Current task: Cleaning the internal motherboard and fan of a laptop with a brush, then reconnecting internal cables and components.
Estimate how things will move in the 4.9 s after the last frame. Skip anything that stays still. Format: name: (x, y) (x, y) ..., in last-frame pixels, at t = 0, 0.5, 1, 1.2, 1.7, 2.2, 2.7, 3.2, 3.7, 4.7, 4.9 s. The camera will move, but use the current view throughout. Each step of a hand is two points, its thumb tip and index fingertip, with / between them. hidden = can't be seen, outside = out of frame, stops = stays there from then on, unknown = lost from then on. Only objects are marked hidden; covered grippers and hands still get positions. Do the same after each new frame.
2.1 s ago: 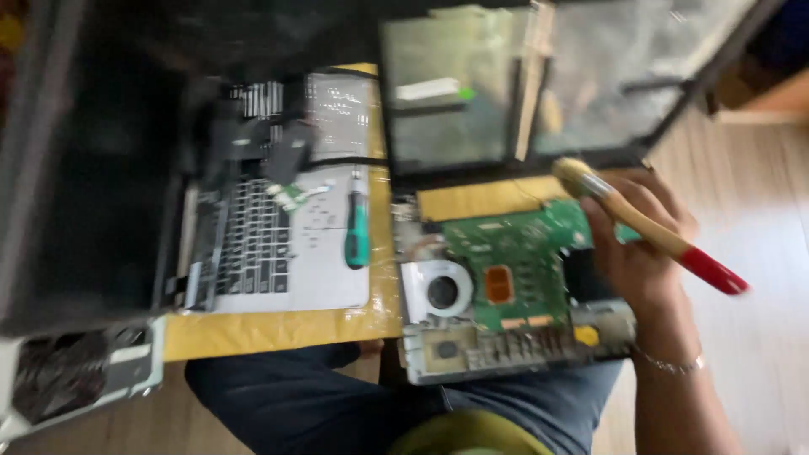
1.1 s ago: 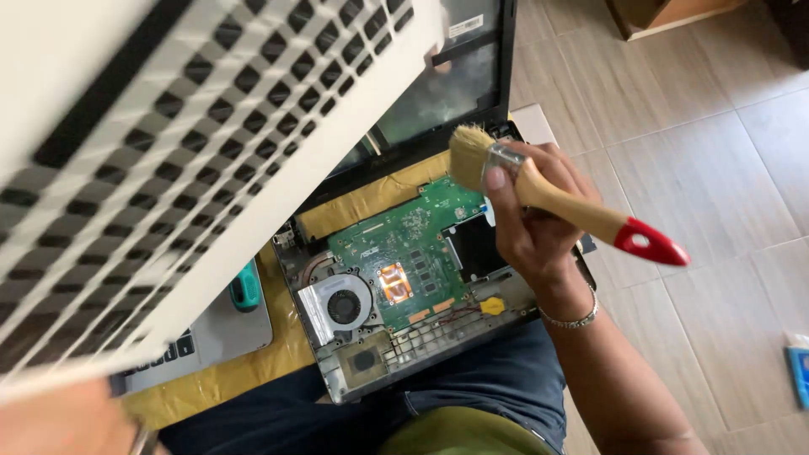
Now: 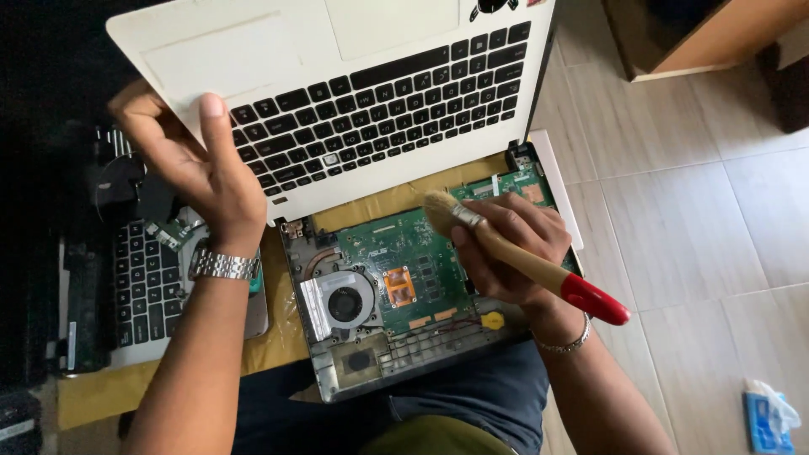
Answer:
wooden paintbrush with red tip: (518, 258) (487, 251) (436, 270) (457, 208) (433, 304) (498, 326) (508, 297) (518, 341) (594, 261) (613, 287) (632, 241)
white laptop keyboard panel: (367, 88) (379, 105) stops
left hand: (210, 105)/(185, 99) (278, 161)/(159, 125) (408, 330)/(349, 248) (407, 327)/(350, 248) (410, 320)/(355, 244) (419, 320)/(365, 241) (440, 337)/(361, 252) (442, 333)/(365, 258) (443, 336)/(398, 249) stops
right hand: (459, 224)/(465, 221) (431, 218)/(434, 220) (390, 261)/(388, 257) (413, 212)/(414, 203) (395, 291)/(389, 281) (457, 280)/(445, 268) (479, 267)/(471, 253) (494, 310)/(485, 274) (538, 236)/(540, 227) (571, 290)/(577, 291) (563, 242)/(569, 252)

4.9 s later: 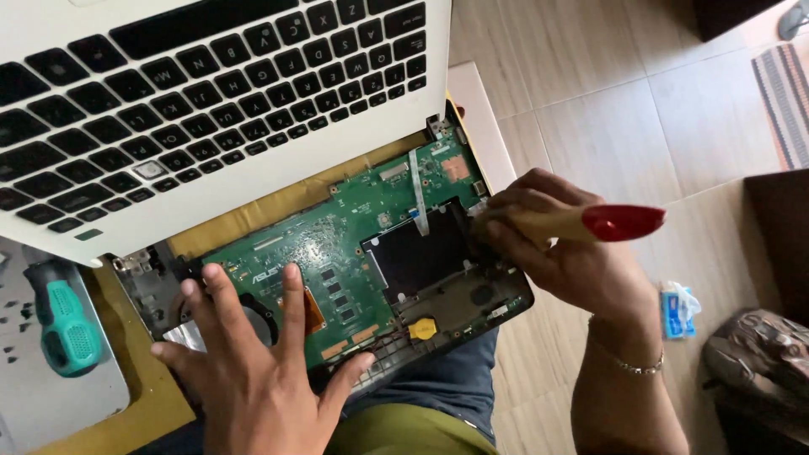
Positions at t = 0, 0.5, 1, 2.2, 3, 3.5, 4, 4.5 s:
wooden paintbrush with red tip: (562, 225) (519, 347) (495, 385) (333, 423) (350, 353) (349, 314) (206, 301) (71, 309)
left hand: (367, 358)/(288, 269) (364, 348)/(285, 268) (363, 351)/(279, 273) outside/(148, 393) outside/(151, 383) (283, 449)/(157, 375) (276, 453)/(126, 391) outside/(122, 381)
right hand: (485, 234)/(494, 242) (460, 331)/(455, 323) (444, 348)/(438, 347) (312, 444)/(298, 419) (317, 338)/(290, 327) (302, 322)/(317, 334) (193, 336)/(156, 338) (80, 332)/(17, 339)

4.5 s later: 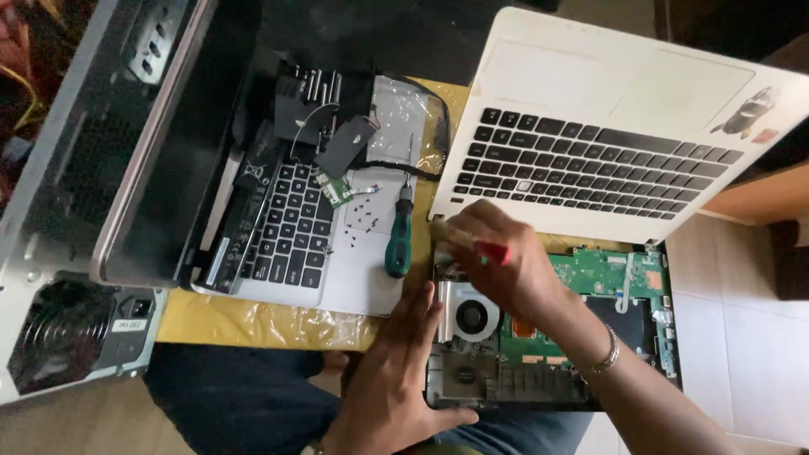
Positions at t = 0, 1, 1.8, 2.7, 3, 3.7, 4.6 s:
wooden paintbrush with red tip: (465, 240) (484, 364) (511, 438) (627, 299) (539, 374) (649, 338) (599, 415)
left hand: (474, 413)/(440, 296) (480, 402)/(430, 291) (438, 369)/(449, 297) (421, 356)/(464, 306) (423, 352)/(464, 307) (413, 363)/(462, 309) (412, 391)/(438, 359)
right hand: (445, 254)/(429, 238) (456, 371)/(437, 354) (472, 415)/(481, 423) (578, 285)/(574, 291) (500, 366)/(482, 343) (607, 309)/(610, 302) (553, 376)/(562, 370)

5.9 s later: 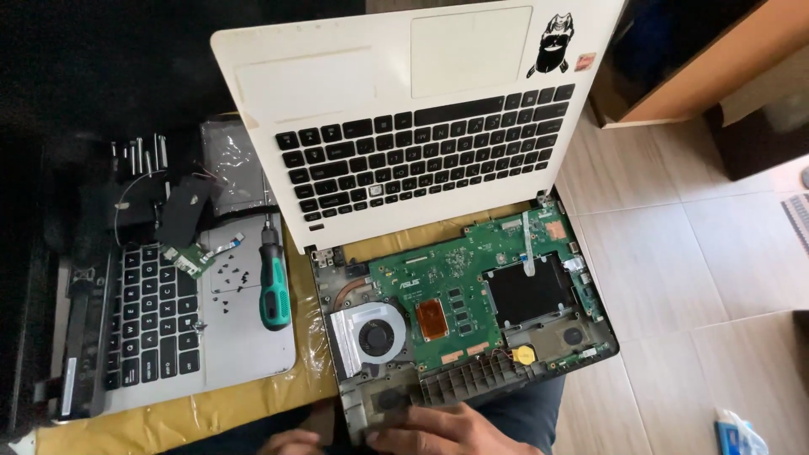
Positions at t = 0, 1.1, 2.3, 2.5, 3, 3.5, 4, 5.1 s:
wooden paintbrush with red tip: hidden (537, 292) (493, 317) (506, 313) (522, 312) (477, 396) (480, 423) (516, 243)
left hand: (297, 450)/(312, 437) (373, 402)/(358, 357) (371, 402)/(361, 350) (375, 400)/(366, 354) (369, 398)/(360, 353) (367, 390)/(355, 343) (370, 367)/(361, 326) (320, 405)/(314, 373)
right hand: (404, 454)/(377, 439) (500, 288)/(495, 288) (510, 314)/(494, 305) (482, 318)/(499, 310) (535, 321)/(525, 300) (461, 393)/(449, 387) (453, 398)/(439, 375) (494, 279)/(511, 234)

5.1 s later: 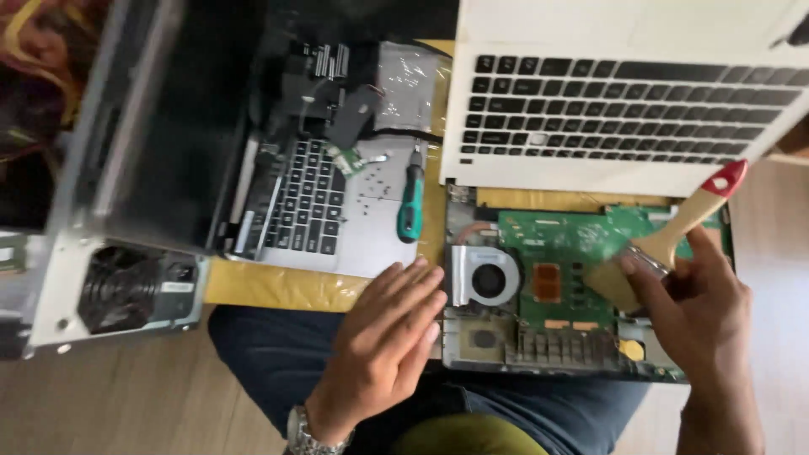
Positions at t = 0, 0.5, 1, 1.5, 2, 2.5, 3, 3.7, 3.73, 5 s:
wooden paintbrush with red tip: (664, 240) (634, 247) (625, 262) stops
black speaker module with white wire: (307, 101) (257, 89) (297, 70) (312, 45) (354, 312) (377, 346) (432, 346) (436, 345) (437, 346) (458, 335)
black speaker module with connector lead: (354, 116) (354, 116) (354, 116) (354, 116) (430, 271) (506, 424) (667, 370) (667, 355) (667, 354) (645, 344)
left hand: (436, 321)/(443, 289) (301, 115)/(292, 88) (297, 106)/(286, 66) (360, 76)/(305, 19) (370, 333)/(316, 317) (417, 312)/(475, 377) (411, 363)/(453, 333) (427, 378)/(445, 341) (427, 380)/(446, 343) (462, 367)/(460, 334)
right hand: (629, 269)/(667, 228) (632, 281)/(660, 255) (648, 314)/(681, 276) (644, 330)/(674, 296) outside/(581, 351) (614, 447)/(570, 408) (708, 400)/(696, 359) (701, 357)/(729, 339) (703, 357)/(731, 341) (679, 352)/(699, 339)

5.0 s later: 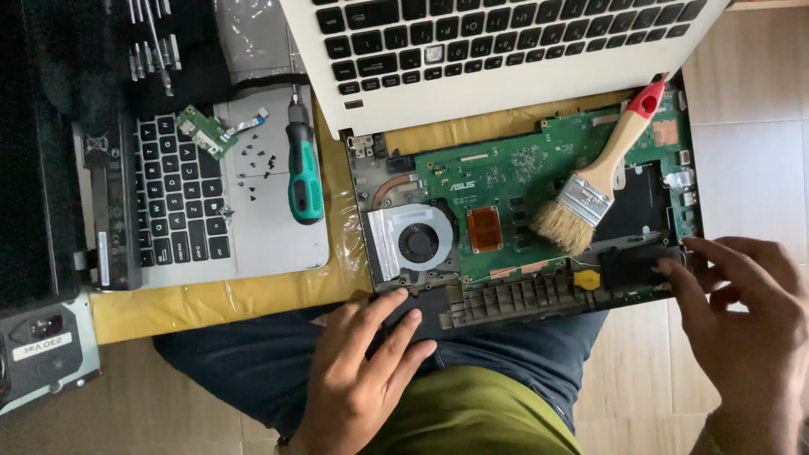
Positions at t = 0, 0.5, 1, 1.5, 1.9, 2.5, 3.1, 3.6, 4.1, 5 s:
black speaker module with white wire: (417, 313) (425, 310) (425, 309) (426, 307) (426, 307) (433, 302) (446, 303) (453, 322) stops
black speaker module with connector lead: (636, 265) (637, 263) (636, 267) (634, 268) (632, 269) (651, 281) stops
left hand: (428, 346)/(417, 313) (432, 343)/(425, 312) (437, 336)/(433, 310) (426, 335)/(445, 300) (435, 335)/(443, 302) (443, 345)/(443, 305) (539, 352)/(530, 314) (587, 335)/(586, 290) (576, 323)/(593, 312) (673, 373)/(696, 317)
right hand: (675, 267)/(697, 250) (676, 267)/(693, 251) (675, 270)/(688, 252) (670, 271)/(683, 254) (672, 271)/(682, 255) (617, 289)/(627, 285) (734, 283)/(752, 274) (730, 297)/(751, 285) (729, 295)/(749, 283) (740, 289)/(764, 276)

